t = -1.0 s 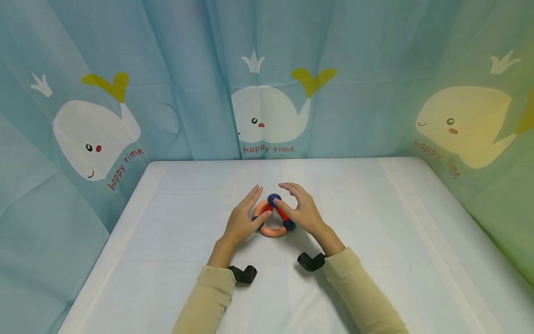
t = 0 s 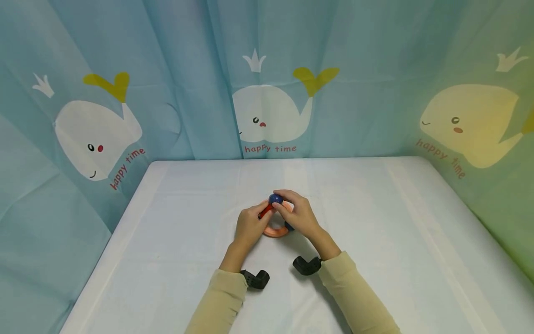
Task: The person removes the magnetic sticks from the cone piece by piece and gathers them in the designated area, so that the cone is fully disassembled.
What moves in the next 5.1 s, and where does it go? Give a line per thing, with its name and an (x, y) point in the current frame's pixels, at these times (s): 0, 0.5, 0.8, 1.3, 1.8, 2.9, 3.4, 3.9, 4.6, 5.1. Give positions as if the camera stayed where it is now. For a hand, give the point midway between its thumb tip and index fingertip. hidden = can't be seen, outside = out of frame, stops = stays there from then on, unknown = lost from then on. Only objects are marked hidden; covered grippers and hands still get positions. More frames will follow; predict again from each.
short red magnetic stick: hidden hidden hidden (278, 216) (276, 221) (275, 226) (275, 227) (279, 222) stops
curved peach magnetic stick: (275, 234) (273, 234) (270, 234) (267, 234) (260, 238) stops
curved peach magnetic stick: (288, 207) (285, 207) (282, 207) hidden hidden (285, 229) (285, 229) (287, 222) (289, 217) (289, 217)
blue magnetic ball: (290, 226) (286, 227) (284, 228) (283, 227) (278, 236) (275, 241) (276, 240) (278, 236) stops
left hand: (284, 206) (280, 207) (278, 208) (276, 208) (274, 208) (279, 220) (287, 219) (292, 217) (283, 197) (291, 196)
right hand: (283, 200) (281, 200) (279, 200) (280, 199) (281, 205) (284, 208) (281, 207) (283, 198) (287, 190) (289, 189)

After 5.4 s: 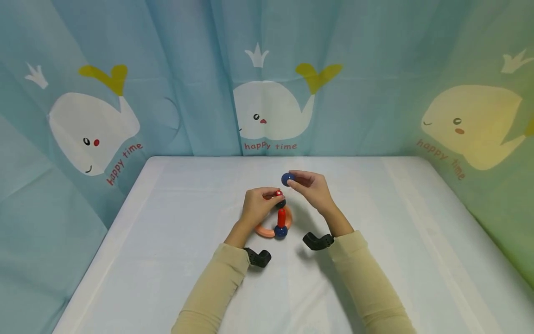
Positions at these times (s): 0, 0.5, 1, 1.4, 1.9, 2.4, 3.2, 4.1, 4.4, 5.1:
blue magnetic ball: (287, 179) (300, 182) (307, 188) stops
short red magnetic stick: (282, 217) (282, 217) (282, 217) (282, 217) (282, 217) (282, 217) (285, 215) (308, 211) stops
left hand: (292, 194) (292, 194) (293, 194) (283, 192) (291, 231) (295, 233) (297, 232) stops
right hand: (299, 178) (310, 180) (317, 186) (319, 186) (319, 197) (301, 215) (295, 218) (318, 213) stops

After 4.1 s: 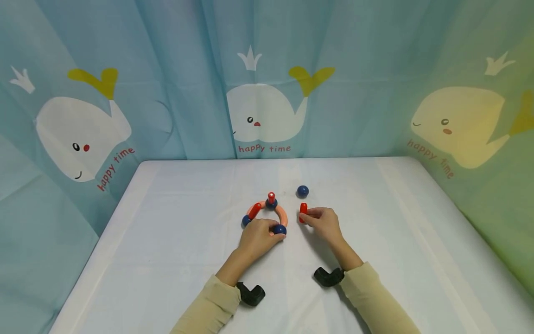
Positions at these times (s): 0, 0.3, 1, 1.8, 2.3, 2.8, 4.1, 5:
short red magnetic stick: (254, 211) (254, 211) (254, 211) (254, 211) (254, 211) (255, 211) (313, 211) (314, 215)
left hand: (293, 231) (293, 230) (293, 231) (269, 214) (261, 219) stops
right hand: (313, 214) (315, 216) (315, 214) (295, 210) (270, 212) (266, 209) (324, 210) (324, 212)

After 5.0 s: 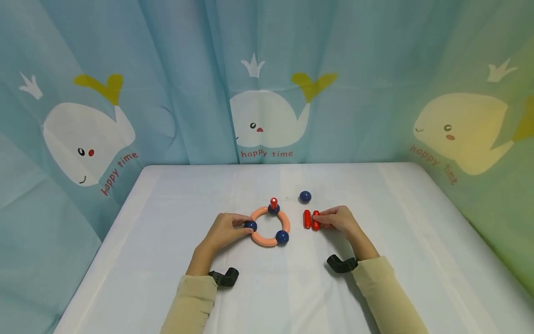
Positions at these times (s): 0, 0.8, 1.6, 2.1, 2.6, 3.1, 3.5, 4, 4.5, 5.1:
short red magnetic stick: (274, 203) (274, 203) (274, 203) (274, 203) (274, 204) (274, 202) (274, 201) (291, 201) (315, 206) (324, 218)
left hand: (263, 225) (264, 225) (281, 204) (288, 209) stops
right hand: (326, 217) (325, 216) (330, 202) (312, 201) (285, 205) (282, 205) (282, 204) (299, 203) (325, 209) (334, 221)

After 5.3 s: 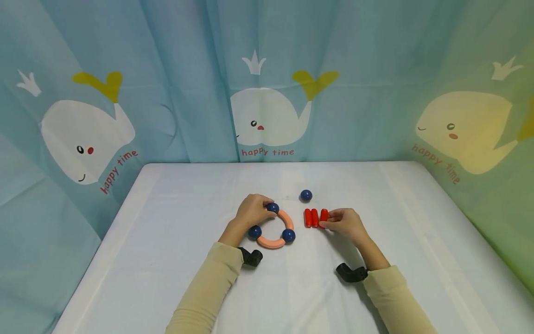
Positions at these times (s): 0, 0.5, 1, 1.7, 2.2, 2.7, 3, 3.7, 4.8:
curved peach magnetic stick: (270, 244) (270, 244) (270, 244) (270, 244) (270, 244) (279, 245) (280, 245) (281, 249) (272, 248)
left hand: (285, 208) (285, 208) (285, 208) (286, 208) (285, 217) (291, 244) (291, 249) (293, 250) (273, 234)
right hand: (334, 221) (334, 218) (333, 220) (334, 217) (333, 215) (309, 229) (303, 236) (299, 233) (291, 234)

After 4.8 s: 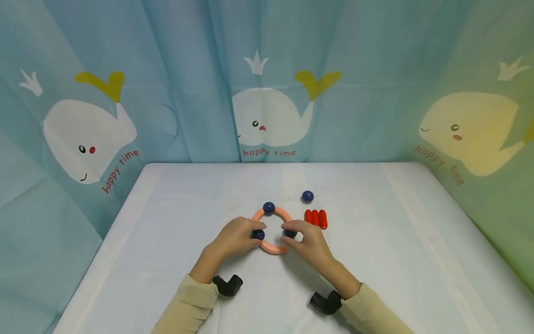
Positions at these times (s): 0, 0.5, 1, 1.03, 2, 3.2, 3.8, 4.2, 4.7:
curved peach magnetic stick: (273, 250) (271, 249) (272, 250) (272, 250) (309, 223) (335, 222) (331, 220) stops
right hand: (292, 235) (284, 252) (286, 252) (286, 252) (323, 226) (346, 225) (342, 225) (341, 225) (332, 216)

